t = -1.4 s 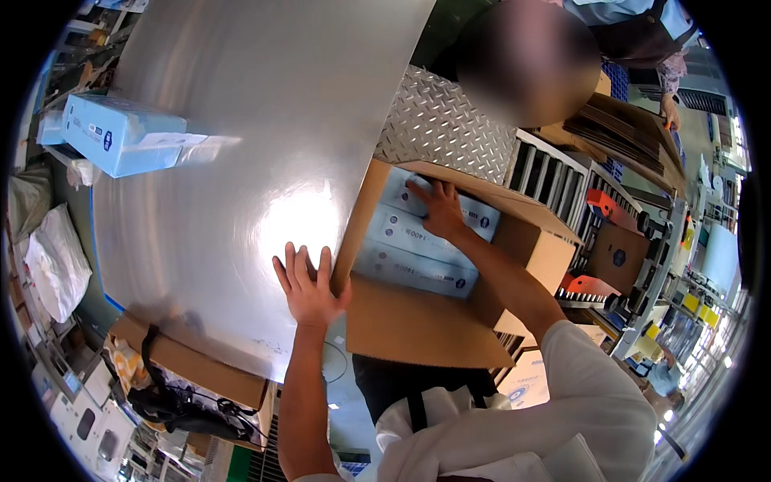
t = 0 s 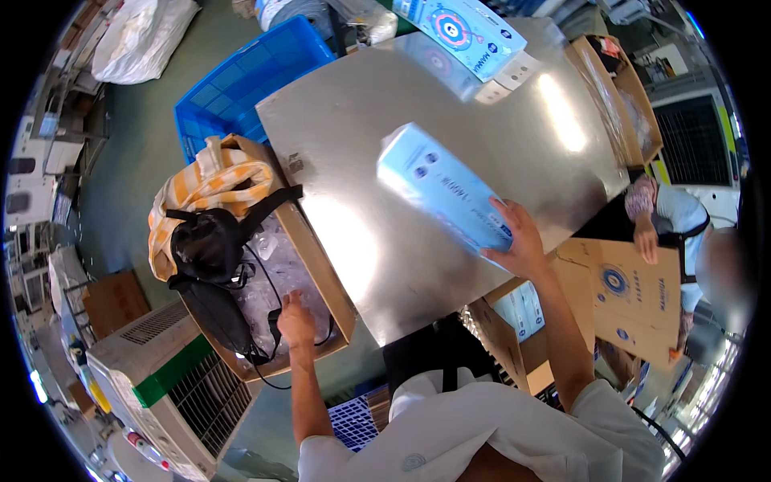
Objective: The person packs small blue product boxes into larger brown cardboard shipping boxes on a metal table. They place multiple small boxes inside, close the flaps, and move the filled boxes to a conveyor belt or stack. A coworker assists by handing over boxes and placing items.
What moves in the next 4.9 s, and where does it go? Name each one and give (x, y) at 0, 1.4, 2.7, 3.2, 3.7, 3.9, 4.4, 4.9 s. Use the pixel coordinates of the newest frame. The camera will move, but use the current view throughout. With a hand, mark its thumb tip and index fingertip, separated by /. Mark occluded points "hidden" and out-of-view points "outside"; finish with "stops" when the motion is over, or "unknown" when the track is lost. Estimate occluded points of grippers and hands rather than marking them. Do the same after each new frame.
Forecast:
light blue tissue pack: (446, 193) (448, 200) (422, 218) (424, 218) (414, 289) (405, 299) (514, 346) (511, 343)
light blue tissue pack: (460, 30) (474, 38) (455, 175) (461, 176) (468, 243) (508, 241) (578, 328) (551, 332)
light blue tissue pack: hidden outside (459, 43) (495, 141) (509, 201) (574, 208) (614, 318) (566, 319)
left hand: (304, 309)/(298, 294) (469, 214)/(455, 186) (433, 238)/(400, 204) (421, 213)/(392, 196) (434, 307)/(418, 278) (470, 348)/(461, 323) (533, 396)/(537, 373) (524, 381)/(545, 357)
right hand: (490, 246)/(494, 198) (497, 76)/(510, 35) (472, 81)/(499, 49) (486, 131)/(483, 126) (502, 213)/(493, 171) (574, 267)/(559, 209) (600, 345)/(599, 314) (546, 328)/(564, 310)

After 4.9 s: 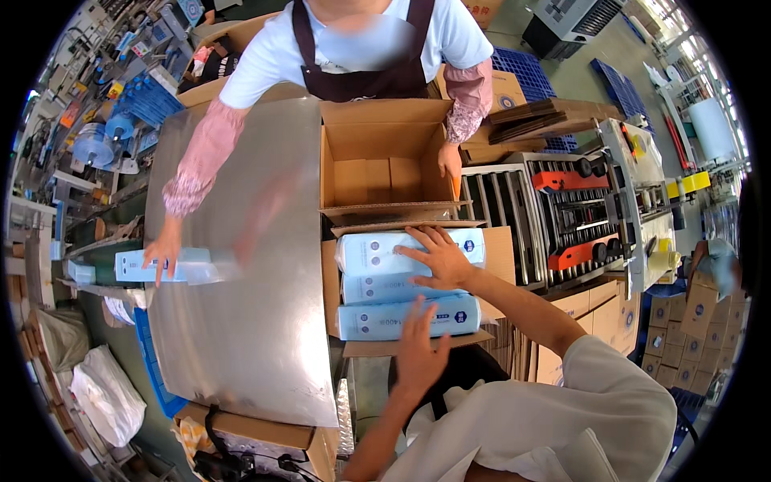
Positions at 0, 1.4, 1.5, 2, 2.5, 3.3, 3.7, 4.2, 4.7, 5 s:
brown MANHUA cardboard carton: (416, 289) (446, 270) (484, 264) (534, 236) (545, 238) (591, 210) (596, 217) (608, 232) stops
brown MANHUA cardboard carton: hidden (615, 337) (615, 337) (615, 337) (615, 337) (615, 337) (615, 337) (589, 361) (596, 365) (579, 404)
light blue tissue pack: (410, 319) (442, 304) (442, 304) hidden hidden hidden hidden hidden hidden hidden
light blue tissue pack: (404, 287) (493, 260) (493, 260) (493, 260) hidden hidden hidden hidden hidden hidden
left hand: (448, 338)/(433, 304) (335, 284)/(314, 274) (391, 271)/(371, 264) (459, 247)/(439, 244) (450, 255)/(418, 245) (496, 214)/(474, 212) (511, 217)/(502, 222) (417, 332)/(417, 328) (388, 356)/(389, 346) (447, 355)/(454, 324)
right hand: (414, 275)/(402, 245) (497, 272)/(503, 274) (522, 259)/(524, 259) (516, 266)/(512, 237) (511, 256)/(512, 231) (559, 226)/(560, 208) (535, 319)/(546, 300) (508, 358)/(516, 339) (530, 379)/(538, 364) (553, 452)/(552, 447)

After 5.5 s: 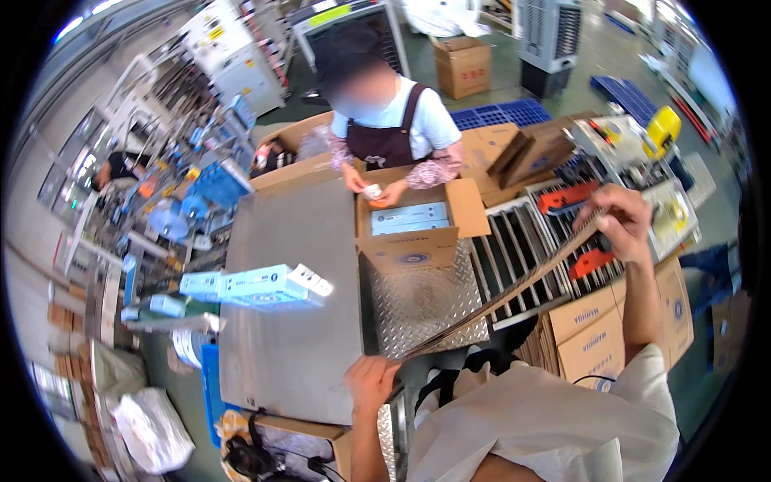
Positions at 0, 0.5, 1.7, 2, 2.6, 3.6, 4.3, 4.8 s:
brown MANHUA cardboard carton: (506, 295) (461, 300) (423, 297) (441, 299) (440, 299) (460, 285) (465, 292) (411, 328)
left hand: (400, 363)/(396, 363) (454, 367)/(439, 367) (392, 312)/(384, 300) (420, 319)/(384, 305) (412, 325)/(389, 323) (426, 330)/(424, 324) (436, 341)/(411, 328) (368, 347)/(353, 335)
right hand: (596, 222)/(583, 203) (500, 235)/(499, 226) (473, 336)/(464, 330) (468, 276)/(460, 260) (526, 255)/(516, 254) (483, 325)/(476, 305) (545, 278)/(528, 263) (480, 336)/(484, 323)

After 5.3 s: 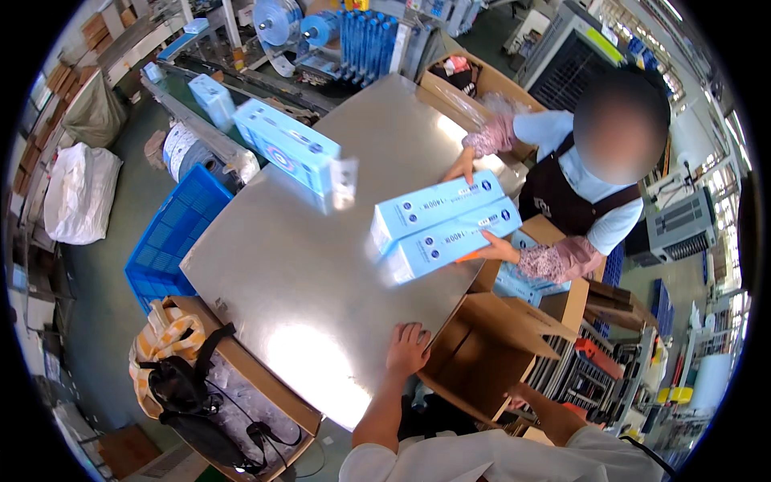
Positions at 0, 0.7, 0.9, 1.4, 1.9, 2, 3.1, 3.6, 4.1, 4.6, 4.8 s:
light blue tissue pack: (289, 147) (355, 187) (358, 202) (457, 287) (480, 369) (459, 372) (455, 380) stops
light blue tissue pack: (212, 101) (212, 101) (212, 101) (212, 101) (212, 101) (212, 101) (395, 255) (471, 353) (465, 362) stops
light blue tissue pack: (153, 72) (153, 72) (153, 72) (153, 72) (153, 72) (153, 72) (153, 72) (153, 72) (336, 181) (460, 272) (477, 263)
left hand: (430, 349)/(428, 332) (437, 346)/(436, 332) (429, 348)/(428, 335) (428, 349)/(429, 334) (414, 352)/(416, 333) (415, 351)/(418, 332) (437, 351)/(438, 337) (400, 324)/(399, 304) (312, 189)/(295, 160) (426, 354)/(428, 351) (452, 374)/(455, 361)
right hand: (503, 404)/(504, 399) (383, 210)/(369, 165) (378, 228)/(364, 180) (459, 326)/(458, 283) (475, 396)/(483, 368) (456, 394)/(455, 367) (433, 288)/(428, 236) (498, 381)/(509, 351) (457, 370)/(457, 349) (399, 305)/(392, 260) (416, 293)/(402, 247)

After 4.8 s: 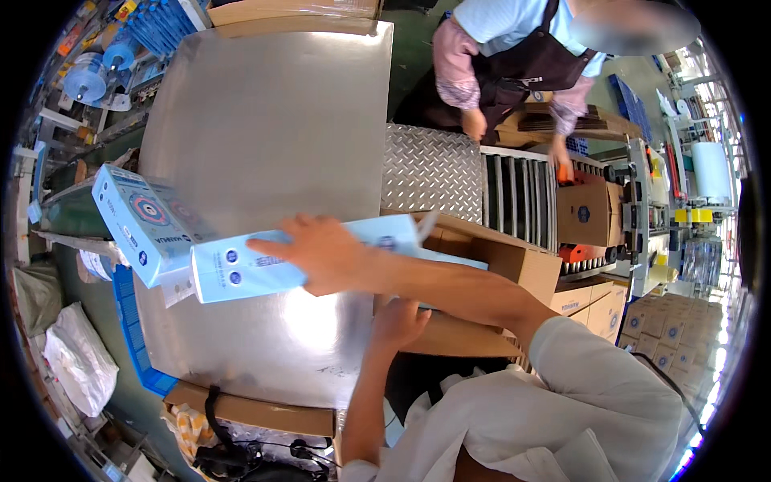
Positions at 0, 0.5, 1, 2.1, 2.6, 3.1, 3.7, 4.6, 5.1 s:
light blue tissue pack: (307, 257) (466, 261) (443, 248) (438, 239) (438, 239) (438, 239) hidden hidden hidden
pair of light blue tissue packs: (139, 227) (139, 227) (139, 227) (139, 227) (139, 227) (123, 245) (212, 298) (276, 357) (273, 358)
light blue tissue pack: hidden hidden hidden hidden hidden (23, 270) (23, 270) (158, 249) (224, 319)
left hand: (423, 309)/(418, 292) (433, 256)/(428, 239) (390, 317)/(386, 301) (285, 438)/(290, 442) (372, 327)/(360, 312) (118, 265)/(105, 251) (261, 325)/(215, 324) (322, 379)/(273, 398) (263, 382)/(275, 366)
right hand: (310, 276)/(255, 246) (477, 280)/(466, 257) (452, 253)/(433, 230) (496, 282)/(489, 278) (414, 318)/(403, 300) (351, 280)/(340, 267) (259, 315)/(237, 259) (218, 245)/(179, 204) (214, 309)/(210, 272)

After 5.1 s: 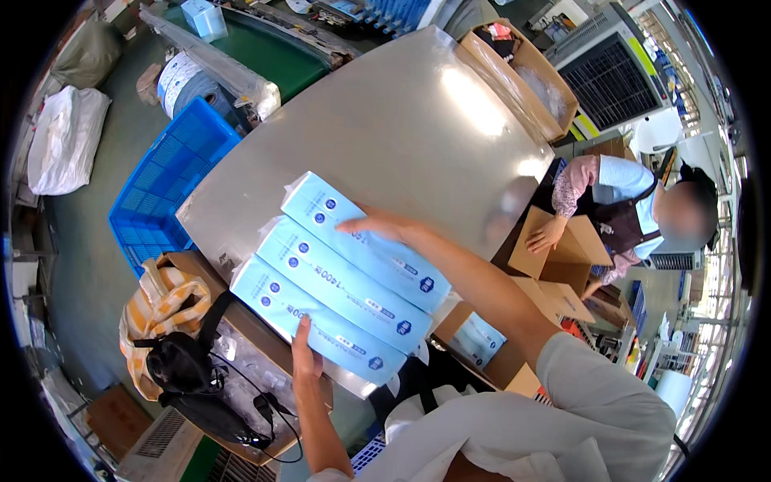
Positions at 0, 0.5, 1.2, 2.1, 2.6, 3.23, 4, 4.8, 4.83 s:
brown MANHUA cardboard carton: (494, 343) (494, 343) (494, 343) (494, 343) (500, 340) (550, 341) (537, 346) (571, 357) (573, 354)
pair of light blue tissue packs: (331, 304) (365, 330) (489, 361) (464, 348) (454, 341) (454, 341) hidden hidden hidden
light blue tissue pack: (367, 241) (448, 276) (547, 328) (505, 313) (505, 313) (505, 313) hidden hidden hidden
left hand: (307, 316)/(314, 311) (378, 370)/(359, 356) (498, 383)/(483, 374) (463, 342)/(478, 303) (439, 287)/(428, 272) (511, 333)/(505, 315) (516, 325)/(496, 320) (551, 327)/(538, 323) (552, 326)/(539, 326)
right hand: (351, 226)/(352, 198) (465, 293)/(439, 252) (551, 338)/(546, 307) (489, 376)/(498, 358) (524, 373)/(523, 378) (540, 368)/(550, 348) (534, 359)/(542, 342) (563, 367)/(570, 359) (560, 370)/(567, 362)

